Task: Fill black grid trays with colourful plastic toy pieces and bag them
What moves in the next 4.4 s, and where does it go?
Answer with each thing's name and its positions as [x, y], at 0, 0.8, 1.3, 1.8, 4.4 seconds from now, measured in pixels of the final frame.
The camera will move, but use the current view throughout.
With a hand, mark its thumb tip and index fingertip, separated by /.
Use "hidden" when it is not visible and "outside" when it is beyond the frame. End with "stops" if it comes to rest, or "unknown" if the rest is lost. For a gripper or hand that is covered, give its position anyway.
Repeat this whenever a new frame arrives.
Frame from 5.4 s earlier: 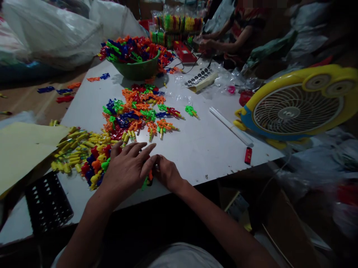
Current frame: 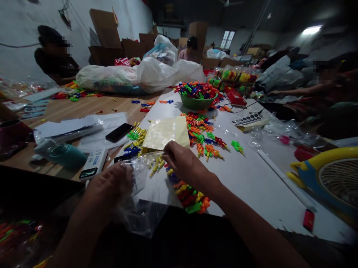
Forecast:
black grid tray filled with colourful toys: [189, 193] [189, 193] [189, 193] [189, 193] [192, 179]
clear plastic bag: [143, 191] [168, 131] [170, 97] [168, 138] [172, 146]
right hand: [163, 156]/[163, 156] [192, 131]/[189, 130] [188, 109]/[187, 101] [190, 150]/[182, 151] [195, 164]/[192, 159]

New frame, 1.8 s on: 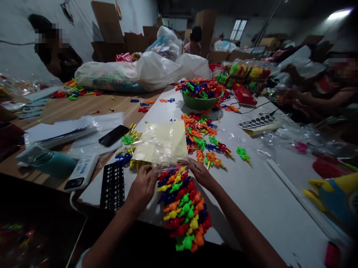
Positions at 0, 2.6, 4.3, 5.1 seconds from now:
black grid tray filled with colourful toys: [183, 207] [185, 204] [170, 193] [170, 193]
clear plastic bag: [163, 147] [170, 154] stops
yellow sticker sheet: [162, 142] [162, 142] [155, 139] [132, 150]
round dark sticker: hidden hidden [143, 129] [115, 121]
left hand: [157, 173]/[161, 166] [166, 183]/[168, 170] [118, 123]/[125, 124] [105, 134]/[114, 131]
right hand: [186, 162]/[178, 162] [192, 179]/[189, 171] [168, 123]/[167, 120] [116, 127]/[112, 124]

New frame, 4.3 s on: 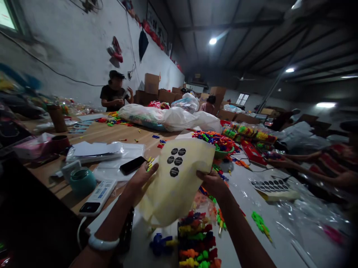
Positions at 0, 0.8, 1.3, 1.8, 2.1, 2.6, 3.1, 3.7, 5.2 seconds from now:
black grid tray filled with colourful toys: [199, 242] [199, 242] [199, 242] [199, 242] outside outside outside outside outside
yellow sticker sheet: [176, 181] [154, 186] [152, 197] [158, 182] [160, 176] stops
round dark sticker: [174, 171] [159, 162] [161, 164] [227, 194] outside outside hidden hidden hidden
blue plastic toy piece: [162, 243] [162, 243] [162, 243] [162, 243] hidden hidden hidden [165, 246] [168, 223]
left hand: [158, 162]/[157, 161] [153, 172]/[155, 168] [152, 179]/[154, 173] unknown
right hand: [198, 173]/[194, 169] [159, 167]/[156, 163] [163, 171]/[159, 171] [228, 188]/[225, 187] outside outside outside outside [169, 216]/[168, 209]

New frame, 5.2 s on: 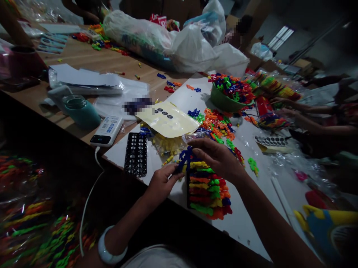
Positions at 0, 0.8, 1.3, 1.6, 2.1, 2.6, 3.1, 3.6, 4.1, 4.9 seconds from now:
blue plastic toy piece: [184, 159] [186, 160] [199, 161] [193, 164] [189, 166] [191, 166] [196, 167] [204, 165] [203, 169] [216, 173]
left hand: [183, 174]/[185, 173] [181, 170]/[182, 165] [182, 176]/[187, 170] [182, 178]/[188, 172] [182, 179]/[188, 173] stops
right hand: [192, 153]/[187, 147] [196, 154]/[194, 152] [207, 157]/[205, 154] [202, 162]/[197, 160] [198, 165]/[195, 165] [198, 165]/[194, 166] [200, 165]/[198, 168] [207, 168]/[201, 165] [207, 169]/[208, 173] [225, 169]/[220, 159]

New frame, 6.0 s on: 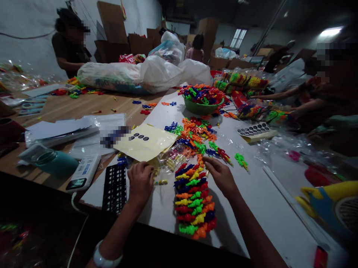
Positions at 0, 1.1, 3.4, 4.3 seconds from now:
black grid tray filled with colourful toys: [194, 199] [194, 199] [181, 265] [188, 260]
clear plastic bag: [172, 158] [179, 146] [175, 197] [183, 194]
left hand: [153, 172]/[153, 168] [174, 143]/[174, 143] unknown
right hand: [204, 162]/[201, 158] [190, 142]/[189, 141] [195, 242]/[187, 245] [210, 219]/[206, 220]

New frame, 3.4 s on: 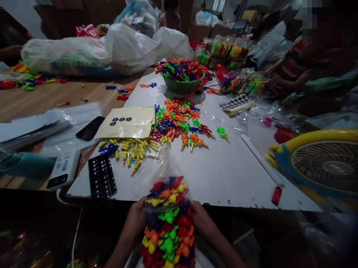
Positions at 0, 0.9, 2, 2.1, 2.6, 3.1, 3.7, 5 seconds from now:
black grid tray filled with colourful toys: [169, 223] [173, 217] [174, 212] [173, 211] [173, 207] [169, 222] [166, 225] hidden
clear plastic bag: [164, 175] [171, 170] [168, 169] [167, 167] [167, 165] [170, 209] [167, 211] hidden
right hand: [180, 204]/[174, 208] [192, 185]/[189, 186] [189, 182]/[186, 178] [187, 179]/[183, 177] [188, 180]/[185, 180] [200, 257]/[193, 237] [200, 230]/[192, 221] unknown

